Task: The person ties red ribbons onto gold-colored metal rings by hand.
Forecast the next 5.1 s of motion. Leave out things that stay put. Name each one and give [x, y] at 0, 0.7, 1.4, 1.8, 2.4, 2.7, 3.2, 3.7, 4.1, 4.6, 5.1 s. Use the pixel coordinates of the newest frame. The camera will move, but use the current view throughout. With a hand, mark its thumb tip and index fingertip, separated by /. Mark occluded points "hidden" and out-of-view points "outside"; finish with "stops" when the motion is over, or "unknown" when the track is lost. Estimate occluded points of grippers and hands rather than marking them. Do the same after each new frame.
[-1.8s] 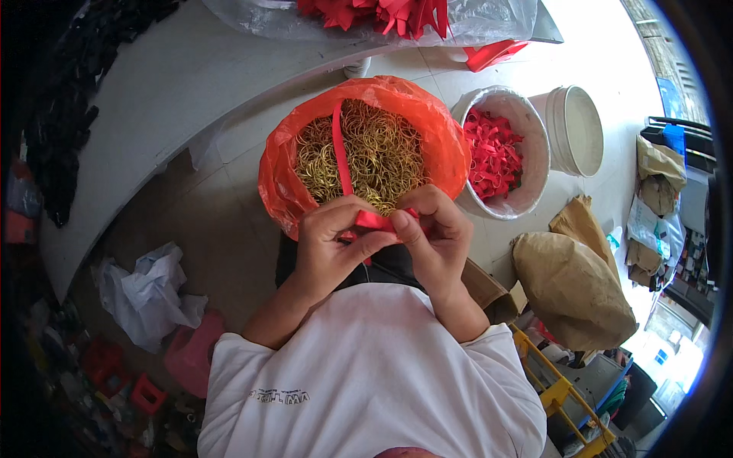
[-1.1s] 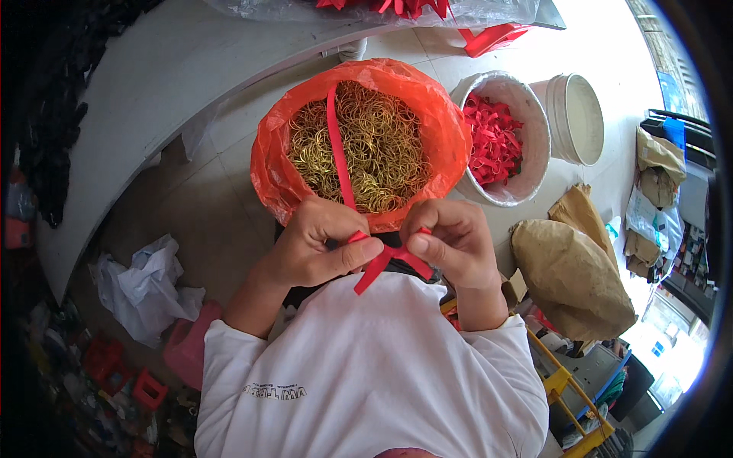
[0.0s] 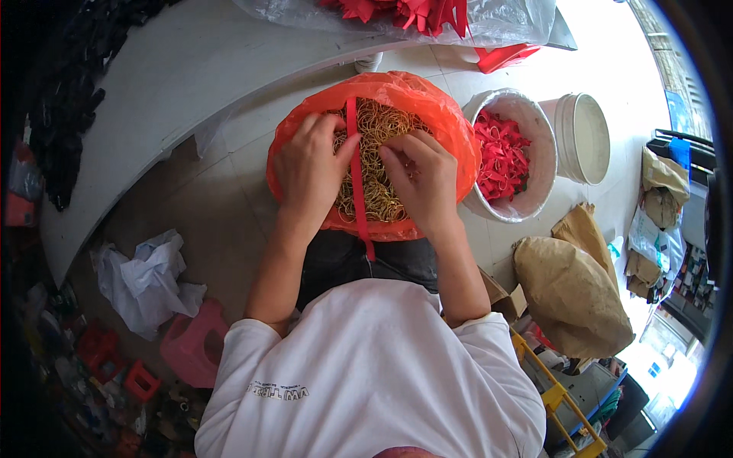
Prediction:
red ribbon: [357, 183] [319, 147] [387, 205] [414, 182] [399, 186] [388, 209] [391, 220] [373, 238] [380, 249] [367, 241] [377, 169]
left hand: [350, 133]/[342, 132] [307, 133]/[311, 121] [377, 198]/[376, 188] [388, 206]/[396, 181] [369, 197]/[375, 166] [392, 221]/[390, 184] [386, 229]/[388, 217] [371, 203]/[375, 197] [387, 246]/[393, 227] [369, 240]/[366, 232] [384, 174]/[381, 157]
right hand: [387, 153]/[390, 148] [376, 200]/[373, 177] [389, 192]/[399, 185] [438, 158]/[450, 158] [389, 208]/[393, 188] [400, 210]/[407, 206] [400, 232]/[398, 219] [404, 262]/[402, 248] [401, 237]/[399, 225] [398, 184]/[399, 179] [418, 183]/[423, 178]

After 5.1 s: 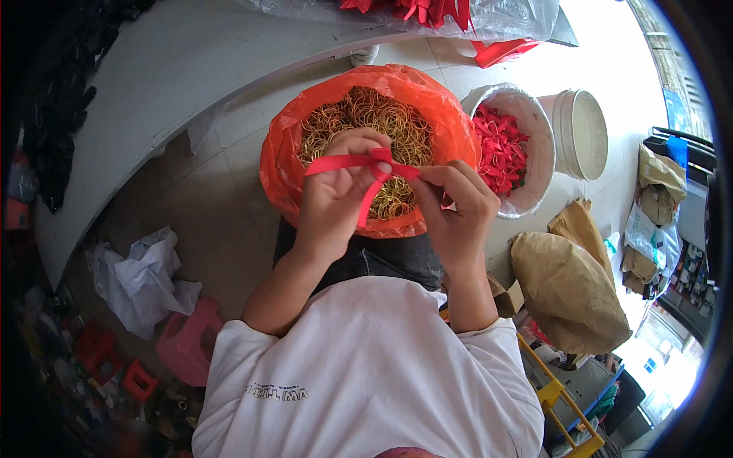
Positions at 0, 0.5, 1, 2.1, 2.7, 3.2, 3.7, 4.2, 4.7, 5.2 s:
red ribbon: [378, 165] [380, 197] [376, 209] [389, 225] [395, 220] [403, 219] [401, 226] [395, 217] [396, 230] [402, 258]
gold metal ring: hidden [408, 197] [386, 216] [396, 216] [397, 229] hidden hidden hidden hidden hidden
left hand: [386, 170]/[382, 152] [387, 199]/[390, 184] [377, 217]/[377, 198] [381, 228]/[376, 220] [374, 231]/[378, 221] [389, 230]/[391, 219] [388, 222]/[385, 227] [394, 227]/[391, 214] [388, 229]/[377, 233] [388, 255]/[380, 254]
right hand: [419, 179]/[425, 174] [419, 198]/[420, 195] [400, 224]/[399, 199] [402, 226]/[412, 219] [416, 223]/[408, 210] [423, 205]/[421, 202] [416, 216]/[417, 216] [416, 212]/[417, 213] [409, 225]/[415, 223] [429, 256]/[430, 252]

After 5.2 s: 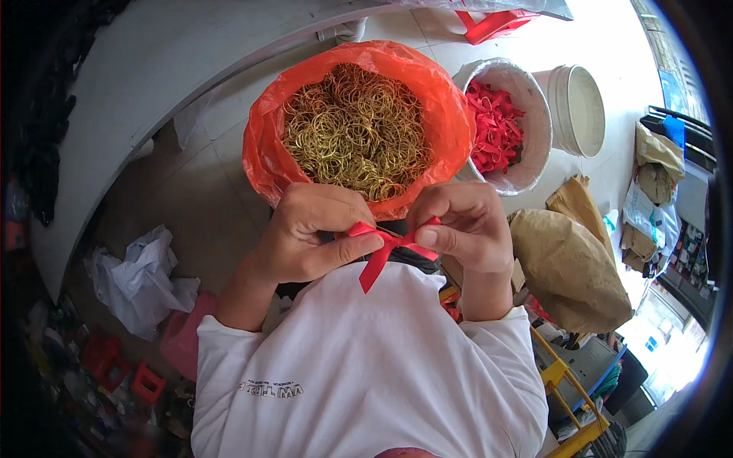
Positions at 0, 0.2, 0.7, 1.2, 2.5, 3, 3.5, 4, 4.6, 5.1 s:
red ribbon: [392, 242] [382, 229] [383, 218] hidden hidden hidden hidden hidden hidden hidden
bunch of red ribbon strips: hidden hidden hidden hidden [463, 18] [454, 17] [434, 141] [373, 152] [366, 143] [351, 138]
left hand: [377, 239]/[369, 238] [388, 235]/[380, 222] [389, 226]/[384, 221] [386, 198]/[397, 160] [402, 57]/[406, 28] [452, 22]/[462, 40] [381, 113]/[402, 99] [368, 183]/[397, 187] [359, 174]/[358, 134] [351, 169]/[347, 130]
right hand: [420, 238]/[422, 234] [406, 222]/[408, 222] [404, 214]/[409, 212] [538, 134]/[543, 128] [457, 66]/[444, 74] [463, 71]/[455, 66] [514, 226]/[496, 209] [382, 161]/[368, 155] [371, 117]/[375, 116] [362, 112]/[369, 94]

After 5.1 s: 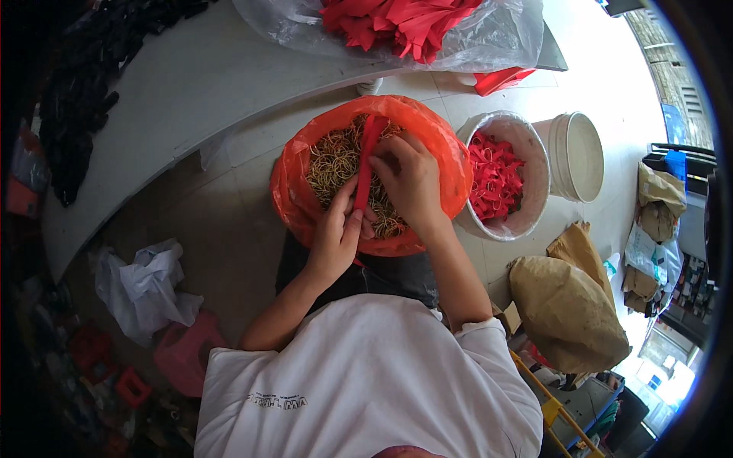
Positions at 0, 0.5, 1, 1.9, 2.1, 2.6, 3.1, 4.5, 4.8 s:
red ribbon: hidden hidden [328, 168] [373, 225] [387, 199] [371, 196] [373, 238] [381, 268] [366, 267]
left hand: [362, 211]/[361, 176] [360, 214]/[357, 177] [337, 177]/[336, 159] [369, 213]/[375, 208] [380, 222]/[385, 205] [359, 227]/[369, 197] [370, 236]/[372, 201] [385, 265]/[386, 248] [381, 274]/[380, 259]
right hand: [375, 161]/[382, 146] [374, 160]/[377, 147] [357, 201]/[360, 166] [383, 205]/[390, 202] [395, 195]/[401, 194] [384, 216]/[390, 201] [385, 237]/[390, 230] [394, 245]/[393, 242] [395, 269]/[393, 258]

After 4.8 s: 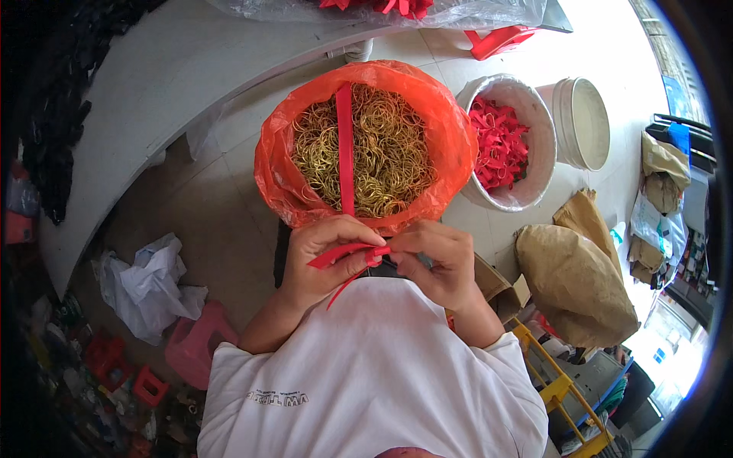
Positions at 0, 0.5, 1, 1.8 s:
red ribbon: [364, 252] [350, 244] [369, 204] [365, 228]
gold metal ring: hidden [411, 169] [409, 177] [397, 201]
left hand: [380, 259]/[379, 241] [363, 243]/[359, 235] [382, 204]/[382, 195] [359, 234]/[368, 226]
right hand: [397, 252]/[393, 240] [419, 171]/[420, 163] [414, 175]/[416, 172] [400, 218]/[404, 190]

